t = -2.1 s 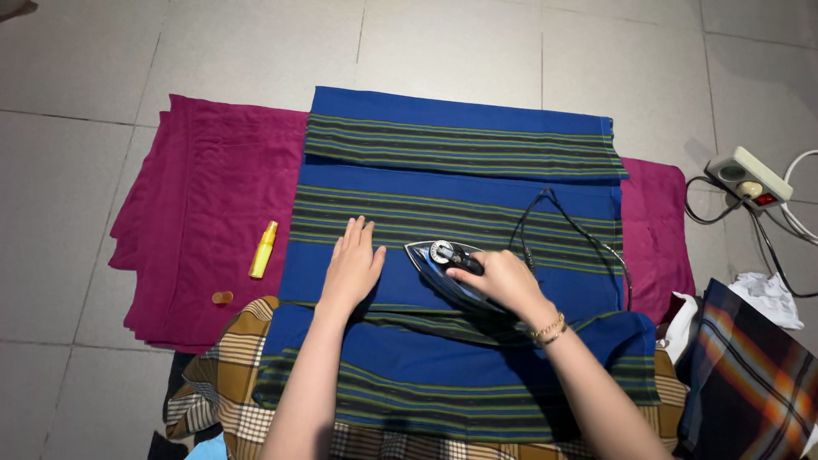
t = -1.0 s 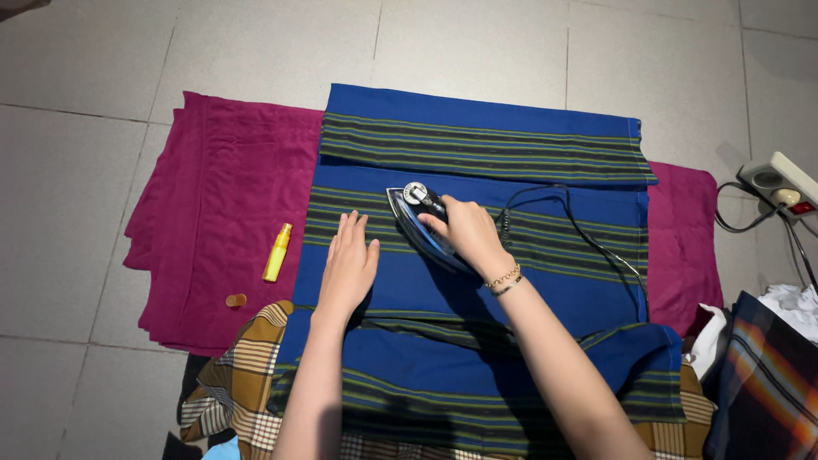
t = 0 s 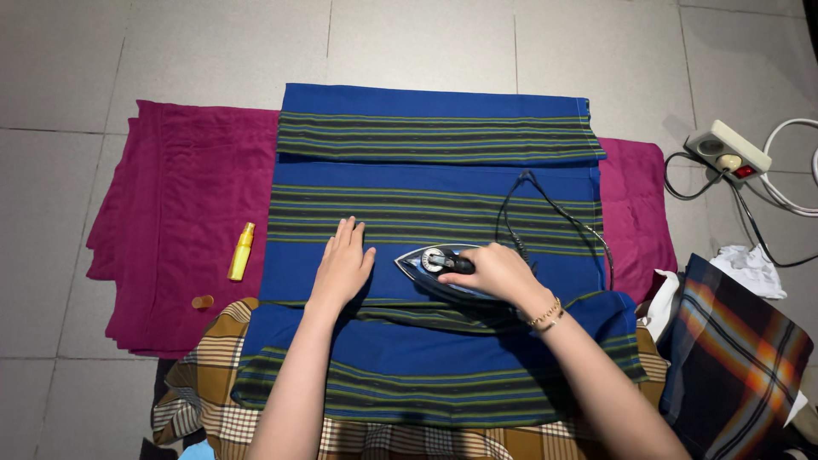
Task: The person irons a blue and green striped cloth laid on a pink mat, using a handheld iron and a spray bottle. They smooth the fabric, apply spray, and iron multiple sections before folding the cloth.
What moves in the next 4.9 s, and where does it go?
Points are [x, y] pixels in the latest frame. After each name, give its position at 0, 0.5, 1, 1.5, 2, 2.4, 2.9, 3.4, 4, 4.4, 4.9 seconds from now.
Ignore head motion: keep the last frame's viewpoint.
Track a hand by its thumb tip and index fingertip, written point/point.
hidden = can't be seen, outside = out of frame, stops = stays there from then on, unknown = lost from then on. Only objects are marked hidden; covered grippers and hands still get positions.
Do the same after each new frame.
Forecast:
black and blue clothes iron: [450, 272] [462, 245] [449, 207] [476, 215] [442, 222] [430, 230] [389, 208] [421, 262] [435, 270] [465, 224] [456, 238]
left hand: [371, 249]/[358, 222] [371, 250]/[359, 222] [374, 247]/[361, 219] [374, 248]/[361, 220] [374, 246]/[361, 219] [368, 241]/[354, 214] [350, 233]/[334, 208] [353, 235]/[338, 210] [365, 245]/[353, 218] [367, 247]/[355, 219] [388, 248]/[373, 220]
right hand: [441, 281]/[463, 270] [452, 240]/[477, 241] [439, 188]/[462, 201] [474, 194]/[495, 212] [435, 213]/[457, 212] [422, 224]/[442, 219] [377, 190]/[400, 201] [415, 261]/[436, 252] [430, 272]/[459, 268] [458, 203]/[481, 218] [448, 226]/[473, 232]

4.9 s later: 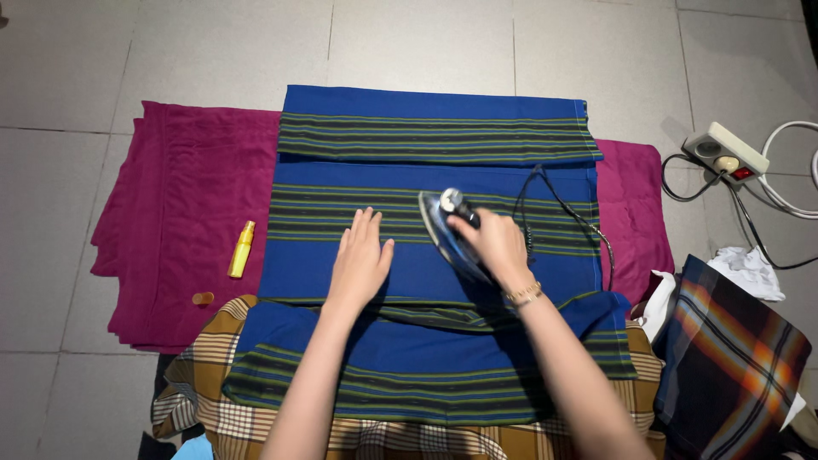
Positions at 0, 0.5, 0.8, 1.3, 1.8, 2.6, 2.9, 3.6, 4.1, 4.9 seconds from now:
black and blue clothes iron: [456, 233] [442, 253] [425, 203] [410, 264] [424, 253] [473, 264] [481, 222] [453, 207] [482, 259] [516, 247]
left hand: [389, 242]/[375, 214] [370, 238]/[354, 211] [356, 228]/[338, 202] [353, 226]/[335, 201] [370, 241]/[357, 214] [387, 255]/[374, 227] [388, 250]/[374, 222] [388, 253]/[377, 226] [389, 262]/[379, 230] [434, 261]/[418, 228]
right hand: [449, 221]/[473, 227] [433, 258]/[462, 255] [416, 188]/[443, 197] [404, 274]/[432, 261] [414, 257]/[444, 252] [468, 270]/[494, 266] [473, 205]/[494, 217] [445, 192]/[470, 210] [475, 259]/[494, 252] [513, 240]/[531, 240]

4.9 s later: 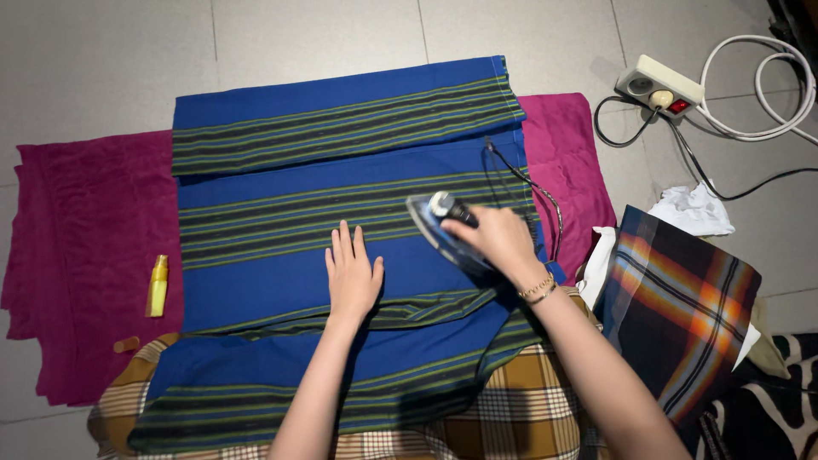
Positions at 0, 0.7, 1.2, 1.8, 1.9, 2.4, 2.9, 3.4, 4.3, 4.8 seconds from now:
black and blue clothes iron: [451, 231] [487, 214] [493, 233] [531, 192] [523, 210] [543, 178] [494, 180] [543, 187] [609, 100] [593, 146]
left hand: [378, 259]/[355, 228] [408, 254]/[384, 221] [409, 254]/[385, 220] [439, 261]/[423, 222] [442, 260]/[428, 221] [445, 258]/[431, 222] [440, 250]/[424, 213] [442, 248]/[427, 211] [459, 242]/[445, 200] [459, 249]/[447, 207]
right hand: [445, 225]/[467, 221] [478, 211]/[502, 215] [488, 245]/[503, 235] [522, 171]/[543, 182] [513, 202]/[529, 211] [537, 149]/[557, 170] [477, 174]/[504, 183] [539, 166]/[562, 183] [601, 132]/[610, 123] [566, 179]/[568, 173]

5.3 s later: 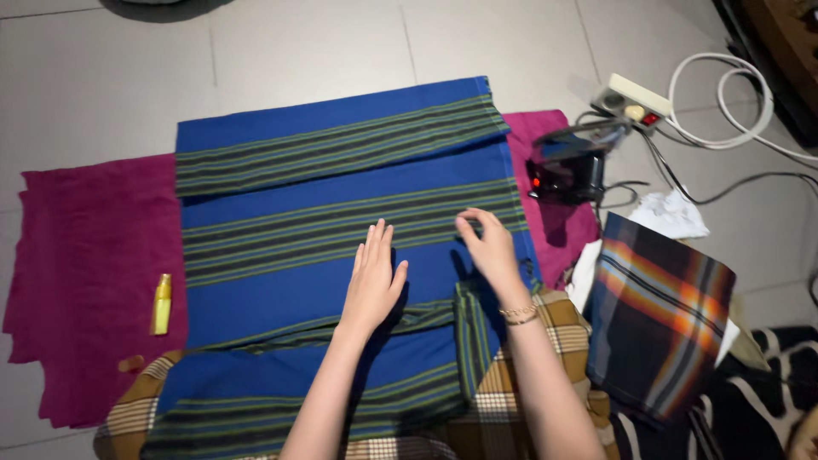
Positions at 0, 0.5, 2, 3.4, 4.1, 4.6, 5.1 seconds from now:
blue and green striped cloth: [348, 261] [348, 261] [336, 293] [353, 311] [348, 231] [343, 226] [330, 221]
left hand: [403, 264]/[386, 226] [342, 204]/[323, 175] [239, 212]/[233, 200] [259, 227]/[248, 226] [297, 191]/[276, 163] [384, 274]/[367, 238] [465, 306]/[471, 296]
right hand: [461, 222]/[465, 217] [393, 165]/[394, 154] [436, 181]/[438, 167] [427, 198]/[441, 190] [408, 147]/[412, 138] [449, 243]/[462, 227] [500, 250]/[512, 258]

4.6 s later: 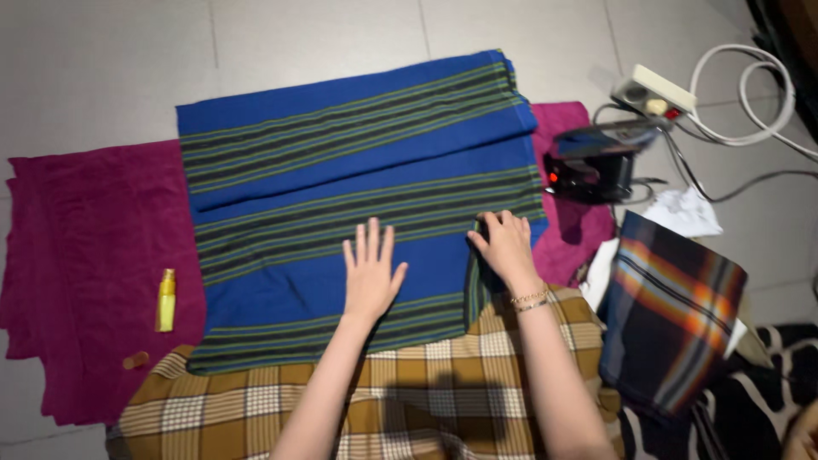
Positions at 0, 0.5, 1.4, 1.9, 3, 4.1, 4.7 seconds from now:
blue and green striped cloth: [360, 215] [350, 212] [384, 215] [381, 207] [368, 208] [362, 206] [370, 203]
left hand: [404, 264]/[387, 228] [489, 298]/[492, 286] [215, 190]/[188, 193] [198, 169]/[181, 170] [223, 304]/[187, 278] [217, 336]/[216, 333] [201, 274]/[196, 251]
right hand: [470, 233]/[482, 216] [522, 241]/[533, 249] [337, 199]/[340, 159] [326, 191]/[333, 154] [327, 289]/[332, 246] [324, 317]/[327, 312] [306, 304]/[308, 244]

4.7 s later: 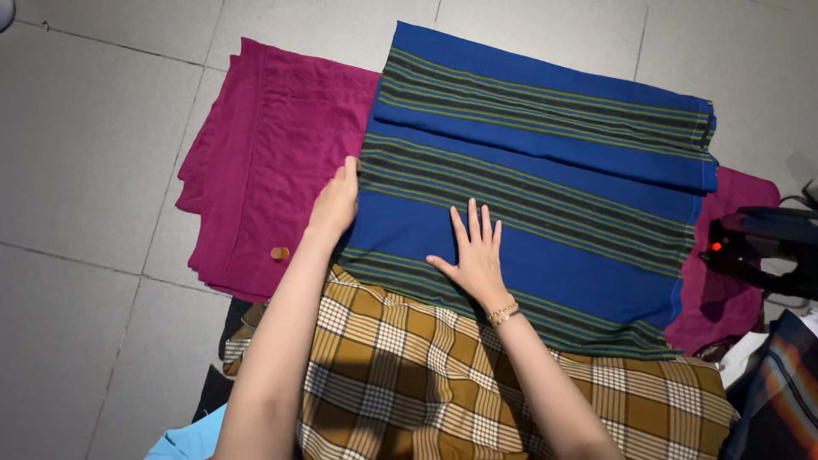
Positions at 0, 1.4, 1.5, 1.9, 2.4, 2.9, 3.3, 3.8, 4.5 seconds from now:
blue and green striped cloth: [530, 194] [513, 181] [514, 180] [520, 182] [515, 173] [529, 174] [543, 165] [538, 173] [538, 180]
left hand: [347, 191]/[353, 169] [614, 321]/[627, 294] [613, 322]/[625, 297] [616, 235]/[625, 206] [618, 189]/[623, 147] [620, 211]/[626, 168] [622, 303]/[634, 279] [621, 316]/[623, 306] [565, 287]/[574, 258]
right hand: [426, 259]/[454, 207] [618, 297]/[631, 300] [626, 301]/[646, 300] [668, 194]/[702, 194] [711, 154]/[714, 155] [697, 182]/[733, 172] [658, 294]/[692, 308] [653, 308]/[665, 324] [618, 281]/[631, 277]

